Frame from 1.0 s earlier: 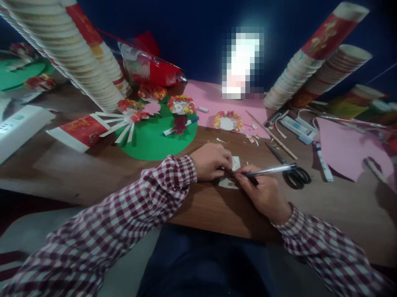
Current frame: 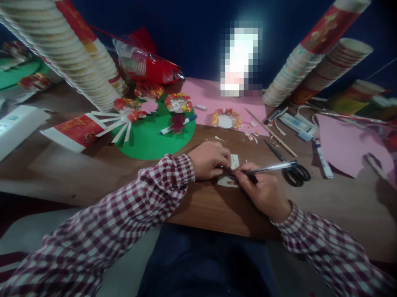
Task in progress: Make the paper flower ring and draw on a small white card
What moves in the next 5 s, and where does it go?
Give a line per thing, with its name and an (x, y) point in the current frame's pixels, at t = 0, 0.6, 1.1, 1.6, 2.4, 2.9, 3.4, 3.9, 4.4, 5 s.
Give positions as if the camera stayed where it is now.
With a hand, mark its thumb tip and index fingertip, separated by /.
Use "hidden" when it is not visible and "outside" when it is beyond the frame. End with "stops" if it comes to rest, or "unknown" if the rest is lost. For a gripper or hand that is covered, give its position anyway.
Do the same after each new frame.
clear pen with black grip: (265, 169) (265, 169) (272, 165) (273, 162) (267, 165) (265, 167) stops
right hand: (237, 173)/(234, 177) (238, 172)/(236, 177) (241, 170)/(239, 176) (244, 167)/(242, 172) (242, 169)/(239, 176) (238, 171)/(236, 176) stops

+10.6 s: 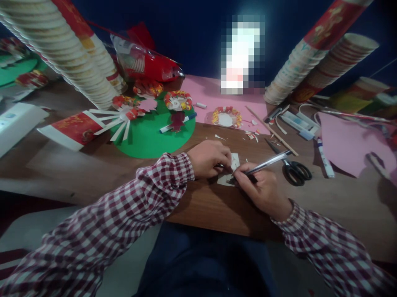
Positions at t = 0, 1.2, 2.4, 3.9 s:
clear pen with black grip: (262, 166) (257, 183) (253, 182) (253, 183)
left hand: (222, 167)/(229, 171) (225, 168)/(229, 172) (226, 156)/(232, 159) (229, 162)/(233, 160)
right hand: (237, 174)/(234, 179) (241, 169)/(236, 168) stops

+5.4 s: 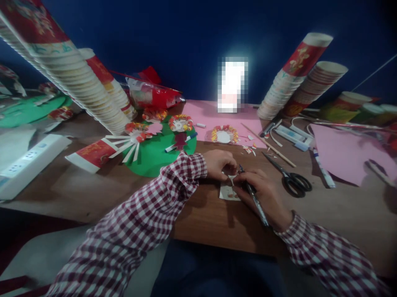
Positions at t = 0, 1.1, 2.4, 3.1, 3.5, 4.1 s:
clear pen with black grip: (254, 196) (286, 174) (262, 185) stops
right hand: (236, 186)/(235, 182) (256, 174)/(249, 174) (234, 188)/(233, 188) stops

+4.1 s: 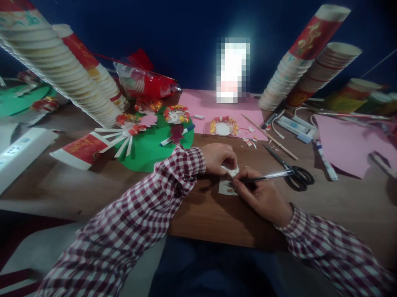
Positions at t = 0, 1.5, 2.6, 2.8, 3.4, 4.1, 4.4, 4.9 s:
clear pen with black grip: (264, 177) (253, 191) (253, 189) (253, 189) (255, 190) (256, 191) (282, 175) (261, 171)
left hand: (226, 173)/(234, 168) (228, 173)/(234, 168) (220, 166)/(224, 167) (225, 167)/(231, 170) (230, 170)/(234, 172) (229, 173)/(234, 172) (229, 175)/(235, 173) (226, 170)/(234, 173)
right hand: (234, 181)/(234, 184) (236, 184)/(234, 177) (236, 185)/(237, 178) (237, 184)/(236, 178) (236, 184)/(236, 177) (241, 182)/(238, 173) (250, 177)/(241, 173) (235, 173)/(233, 176)

